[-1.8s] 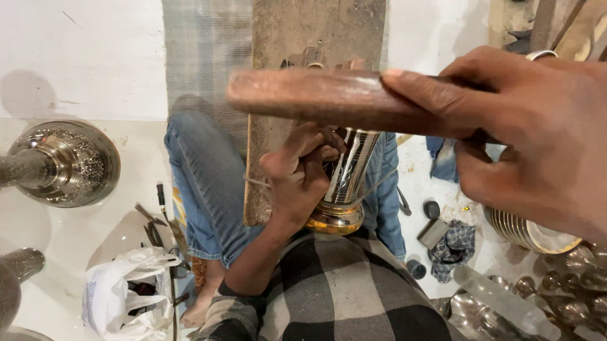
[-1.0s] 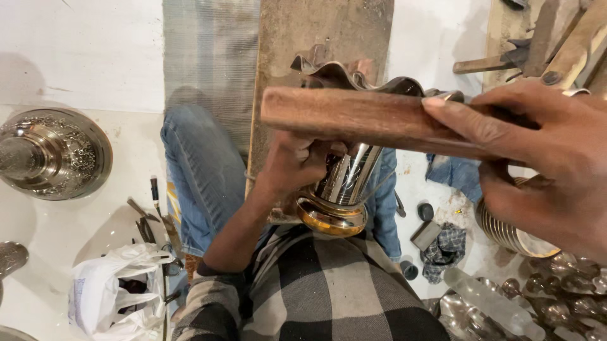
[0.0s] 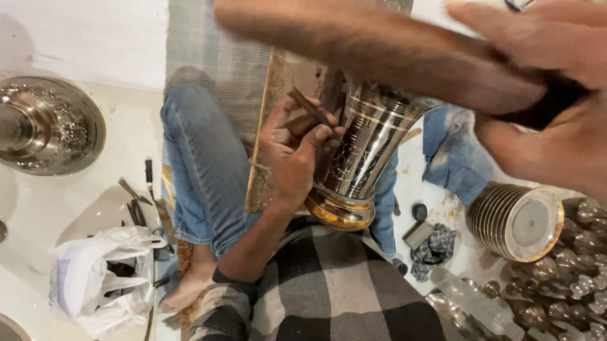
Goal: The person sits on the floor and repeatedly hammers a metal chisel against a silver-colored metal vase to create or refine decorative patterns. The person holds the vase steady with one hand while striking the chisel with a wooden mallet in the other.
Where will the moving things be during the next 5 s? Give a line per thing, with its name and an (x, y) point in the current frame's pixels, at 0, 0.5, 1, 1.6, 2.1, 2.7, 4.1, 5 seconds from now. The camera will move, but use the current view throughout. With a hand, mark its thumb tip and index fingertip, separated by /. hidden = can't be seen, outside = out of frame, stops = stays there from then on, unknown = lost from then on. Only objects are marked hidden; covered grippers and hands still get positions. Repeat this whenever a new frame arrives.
wooden mallet stick: (398, 55) (501, 79) (511, 92) (440, 169) (519, 214) (529, 181) (484, 182) (450, 240)
thin metal chisel: (311, 110) (314, 171) (290, 129) (423, 128) (419, 157) (390, 139) (407, 160) (400, 188)
silver vase with ruffled rim and gold base: (372, 128) (368, 127) (375, 128) (388, 118) stops
left hand: (326, 122)/(318, 104) (324, 177)/(312, 160) (304, 141)/(297, 126) (385, 132)/(428, 113) (395, 145)/(435, 155) (362, 128)/(408, 122) (366, 136)/(411, 138) (388, 161)/(407, 182)
right hand: (478, 117)/(438, 39) (443, 100)/(446, 77) (442, 91)/(496, 90) (402, 200)/(412, 187) (450, 227)/(468, 214) (481, 203)/(506, 181) (452, 215)/(463, 211) (450, 259)/(464, 256)

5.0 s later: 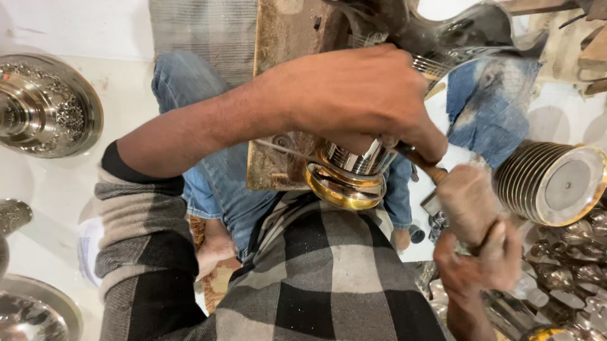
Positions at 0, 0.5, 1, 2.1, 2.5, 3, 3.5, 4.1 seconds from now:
wooden mallet stick: (471, 208) (575, 198) (578, 82) (528, 188) (493, 276) (491, 157) (510, 113) (559, 176)
thin metal chisel: (417, 159) (410, 127) (398, 106) (419, 143) (404, 174) (407, 106) (394, 98) (419, 128)
left hand: (404, 128)/(425, 152) (370, 108)/(421, 116) (348, 106)/(398, 95) (385, 130)/(437, 137) (391, 146)/(413, 168) (368, 111)/(416, 91) (369, 96)/(414, 79) (383, 108)/(439, 114)
right hand: (470, 228)/(486, 225) (515, 195)/(573, 165) (513, 149)/(525, 119) (505, 223)/(552, 210) (476, 229)/(493, 224) (452, 197)/(473, 170) (557, 191)/(552, 171) (509, 220)/(535, 213)

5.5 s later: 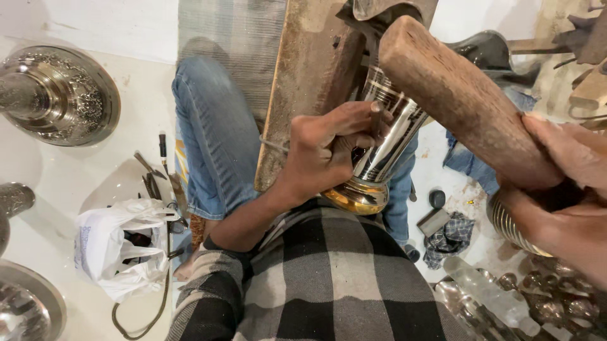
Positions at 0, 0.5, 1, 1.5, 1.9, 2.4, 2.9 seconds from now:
wooden mallet stick: (474, 109) (502, 76) (494, 140) (493, 138) (462, 116) (450, 76) (455, 56)
thin metal chisel: (376, 121) (383, 120) (387, 132) (396, 137) (381, 135) (362, 132) (372, 121)
left hand: (349, 126)/(379, 100) (345, 130)/(382, 100) (370, 133)/(402, 124) (372, 136)/(407, 128) (360, 148)/(383, 124) (345, 142)/(363, 117) (357, 128)/(374, 112)
right hand: (508, 193)/(531, 122) (548, 161)/(525, 128) (539, 206)/(540, 144) (533, 211)/(539, 159) (557, 177)/(551, 106) (551, 134)/(445, 55) (547, 128)/(525, 32)

